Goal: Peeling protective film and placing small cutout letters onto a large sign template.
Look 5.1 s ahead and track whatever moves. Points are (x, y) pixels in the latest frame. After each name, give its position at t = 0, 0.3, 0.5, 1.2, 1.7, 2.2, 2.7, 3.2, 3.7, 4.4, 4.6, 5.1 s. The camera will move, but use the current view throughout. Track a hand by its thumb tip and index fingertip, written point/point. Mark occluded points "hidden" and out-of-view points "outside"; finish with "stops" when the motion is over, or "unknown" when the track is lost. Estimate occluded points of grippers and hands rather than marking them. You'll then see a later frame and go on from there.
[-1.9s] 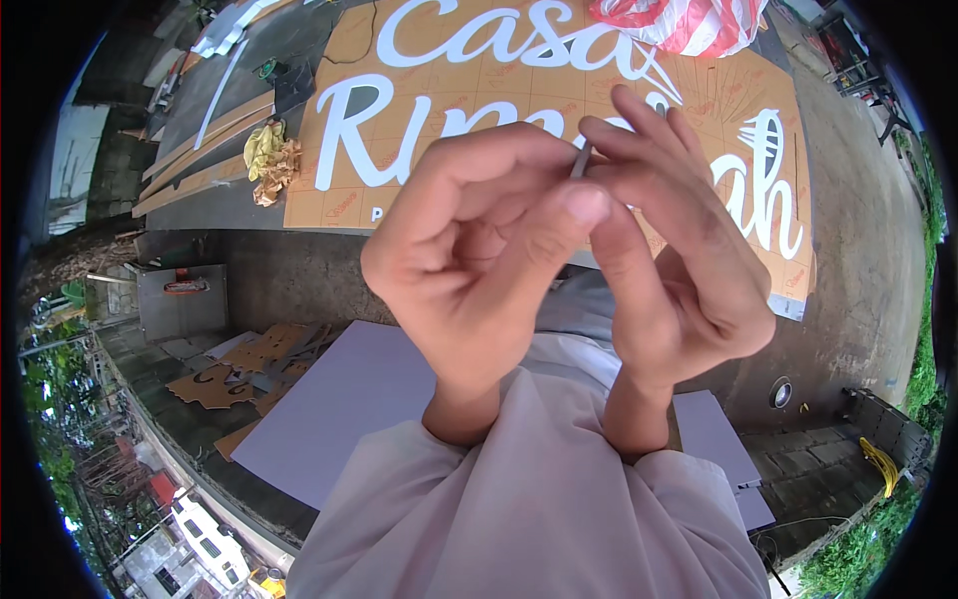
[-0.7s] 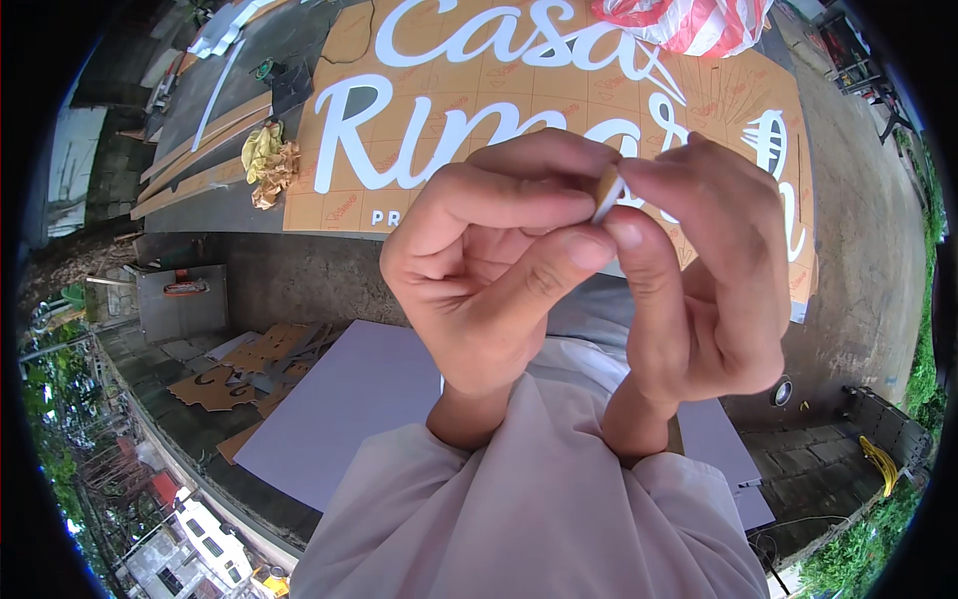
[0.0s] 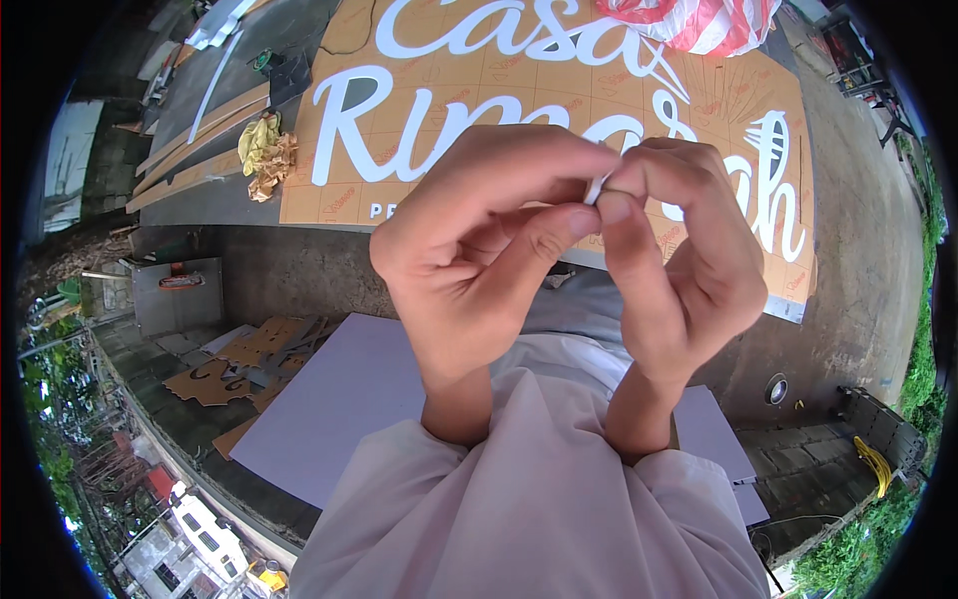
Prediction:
small white letter T: (597, 187) (585, 193) (604, 187) (499, 160) (436, 206) (459, 214) hidden hidden hidden hidden hidden hidden
small white letter E: hidden hidden hidden (479, 220) (479, 220) (479, 220) (479, 220) hidden hidden (628, 127) (686, 136) (806, 235)
brown T-shaped backing film: (624, 194) (623, 195) (644, 185) (707, 147) (719, 269) hidden hidden hidden hidden hidden hidden hidden
left hand: (586, 213)/(580, 133) (597, 224)/(545, 146) (589, 214)/(522, 122) (469, 163)/(433, 131) (442, 203)/(446, 192) (457, 208)/(461, 201) (465, 217)/(469, 209) (484, 220)/(479, 208) (475, 224)/(472, 214) (669, 142)/(671, 129) (735, 172)/(727, 150) (843, 256)/(848, 221)
right hand: (614, 202)/(623, 180) (632, 214)/(633, 191) (653, 202)/(648, 186) (727, 163)/(711, 147) (714, 275)/(716, 283) (653, 358)/(654, 354) (644, 360)/(645, 356) (646, 356)/(648, 350) (664, 295)/(664, 293) (723, 184)/(718, 169) (765, 197)/(751, 184) (873, 291)/(885, 266)

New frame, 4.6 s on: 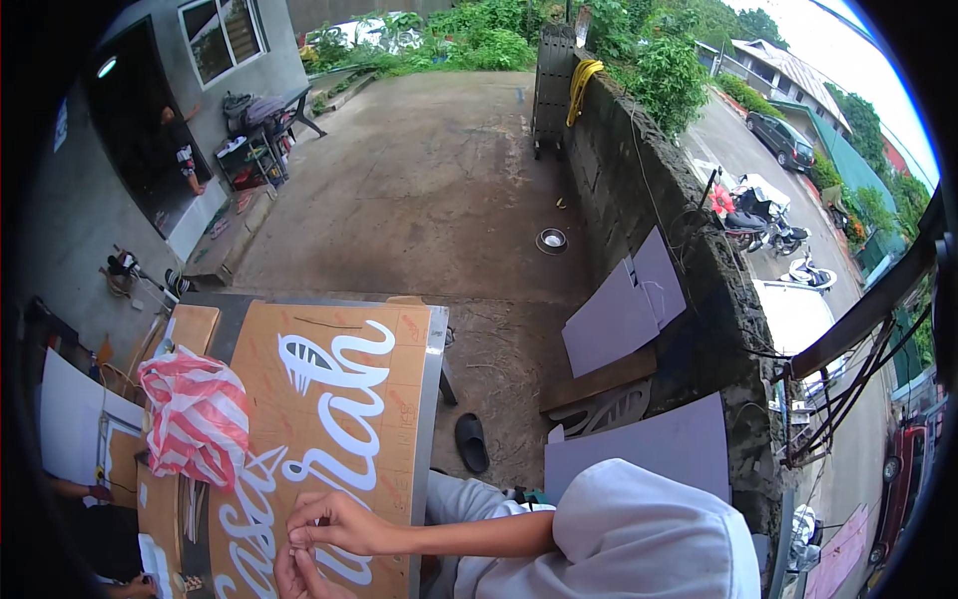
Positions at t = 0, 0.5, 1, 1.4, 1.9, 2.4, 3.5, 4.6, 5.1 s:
small white letter E: (293, 550) (294, 569) (327, 590) outside outside outside outside outside outside
left hand: (296, 552)/(288, 543) outside/(268, 598) outside outside outside outside outside outside outside
right hand: (299, 541)/(299, 538) (282, 578)/(267, 575) outside/(290, 593) outside outside outside outside outside outside

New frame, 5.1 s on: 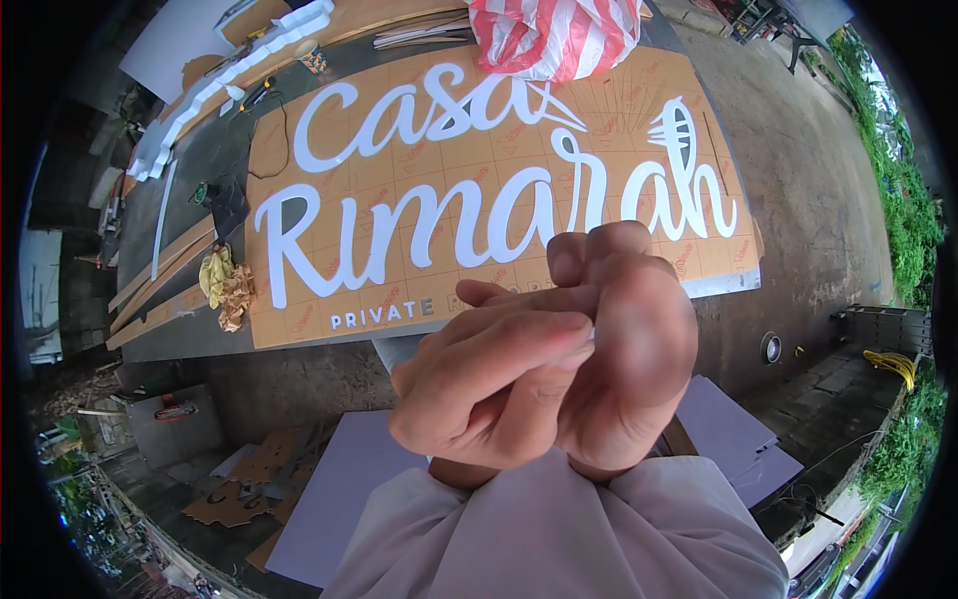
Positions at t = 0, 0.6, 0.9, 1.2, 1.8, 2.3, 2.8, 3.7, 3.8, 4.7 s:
small white letter E: (593, 334) (604, 322) (587, 317) (587, 314) (607, 312) (606, 318) (545, 327) (535, 286) (534, 280) hidden
left hand: (565, 340)/(537, 306) (562, 341)/(536, 313) (540, 335)/(519, 304) (541, 324)/(521, 294) (565, 310)/(549, 301) (565, 316)/(547, 302) (508, 324)/(513, 272) (500, 294)/(504, 259) (500, 288)/(504, 254) (521, 291)/(522, 259)
right hand: (603, 334)/(587, 292) (593, 333)/(580, 290) (570, 322)/(564, 284) (564, 328)/(560, 282) (604, 322)/(589, 279) (598, 334)/(598, 286) (585, 349)/(564, 309) (562, 321)/(555, 304) (565, 319)/(556, 304) (572, 316)/(566, 310)

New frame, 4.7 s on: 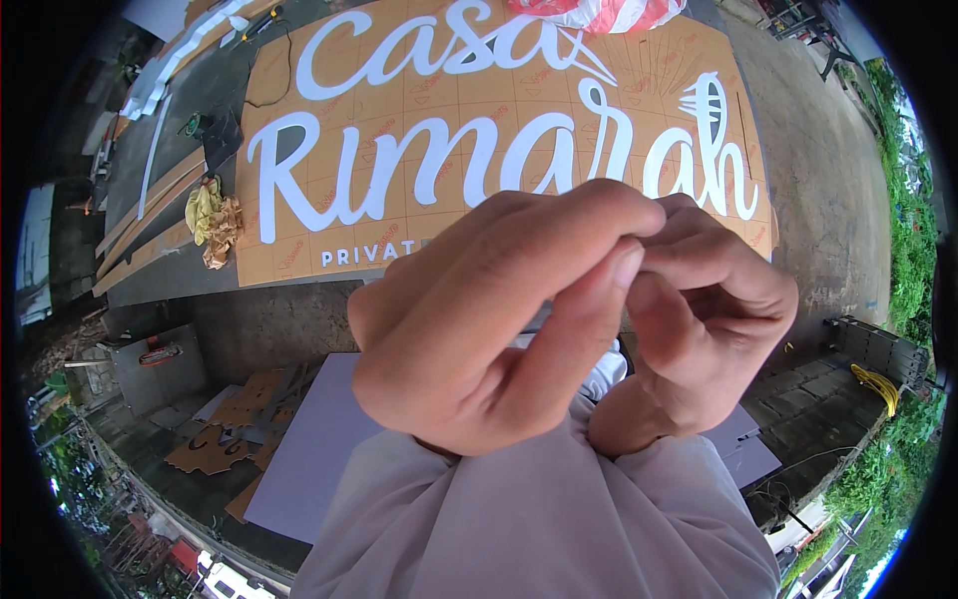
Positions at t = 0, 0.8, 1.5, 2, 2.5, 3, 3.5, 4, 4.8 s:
small white letter E: hidden (615, 239) (624, 237) (674, 231) (677, 265) (686, 274) (667, 261) (676, 264) (636, 231)
left hand: (591, 236)/(604, 193) (578, 203)/(597, 167) (602, 200)/(611, 154) (625, 242)/(597, 190) (640, 276)/(618, 256) (651, 291)/(621, 259) (629, 263)/(607, 242) (630, 265)/(609, 237) (590, 245)/(568, 202)
right hand: (636, 277)/(633, 269) (640, 268)/(634, 247) (652, 251)/(642, 243) (686, 259)/(663, 198) (670, 287)/(671, 229) (684, 294)/(671, 243) (656, 284)/(656, 237) (652, 282)/(677, 227) (628, 248)/(677, 220)

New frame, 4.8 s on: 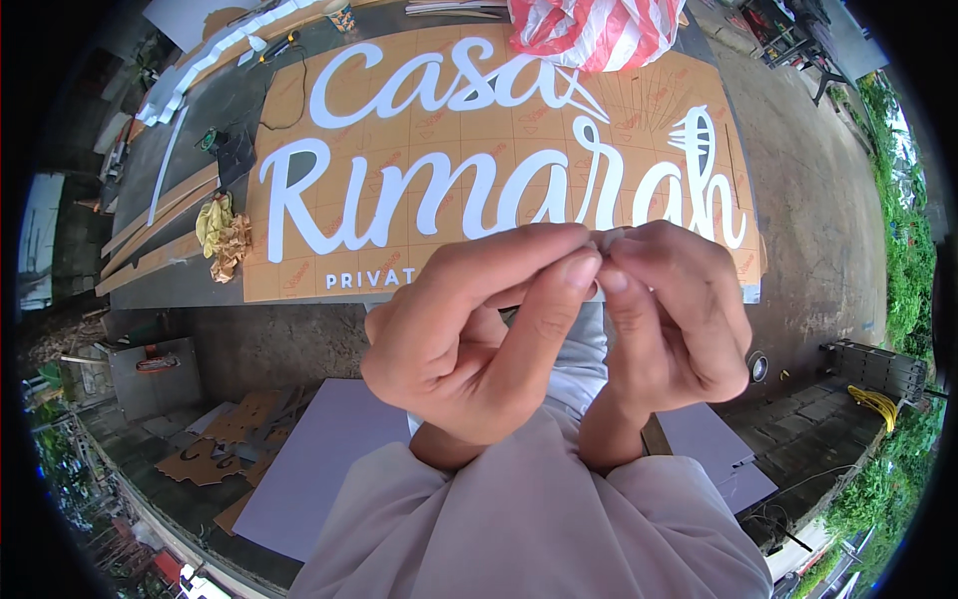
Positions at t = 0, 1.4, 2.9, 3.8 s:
small white letter E: (596, 244) (546, 281) (498, 247) (424, 277)
brown E-shaped backing film: hidden (569, 279) (655, 359) hidden
left hand: (558, 255)/(539, 221) (562, 340)/(505, 229) (510, 259)/(500, 202) (426, 277)/(427, 267)
right hand: (595, 261)/(630, 234) (574, 305)/(617, 282) (685, 331)/(692, 314) (626, 357)/(619, 366)

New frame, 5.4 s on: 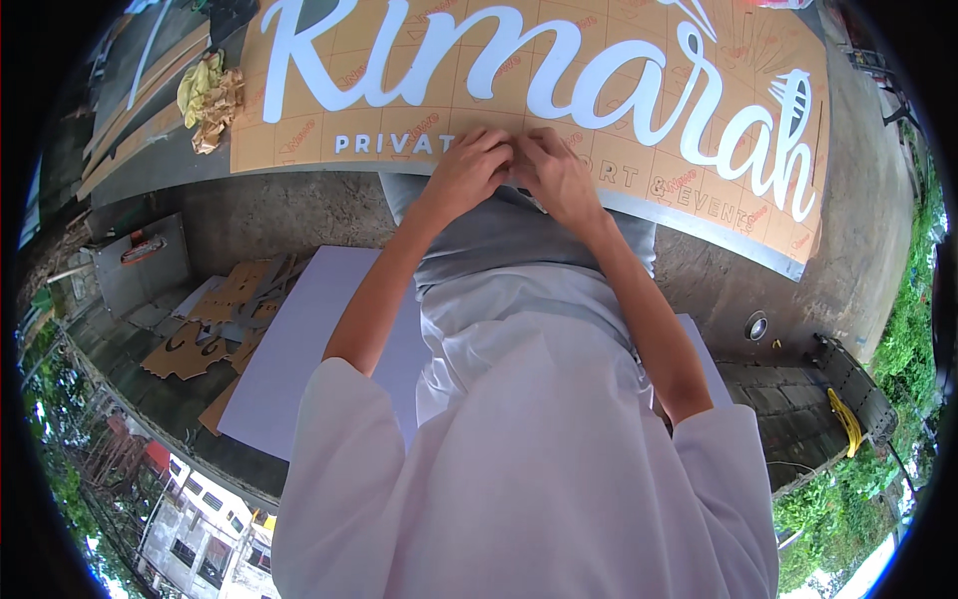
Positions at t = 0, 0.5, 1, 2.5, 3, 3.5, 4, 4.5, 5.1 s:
small paper-covered letter R: hidden hidden hidden outside (846, 195) (857, 262) (874, 324) (854, 362) (854, 371)
left hand: (507, 175)/(508, 157) (493, 172)/(495, 139) (491, 170)/(502, 137) (742, 40)/outside unknown
right hand: (524, 166)/(525, 146) (510, 173)/(516, 153) (504, 175)/(510, 142) (792, 40)/outside (870, 285)/(874, 218) (873, 374)/(893, 287) (882, 386)/(911, 322) (857, 425)/(887, 357) (867, 430)/(875, 352)

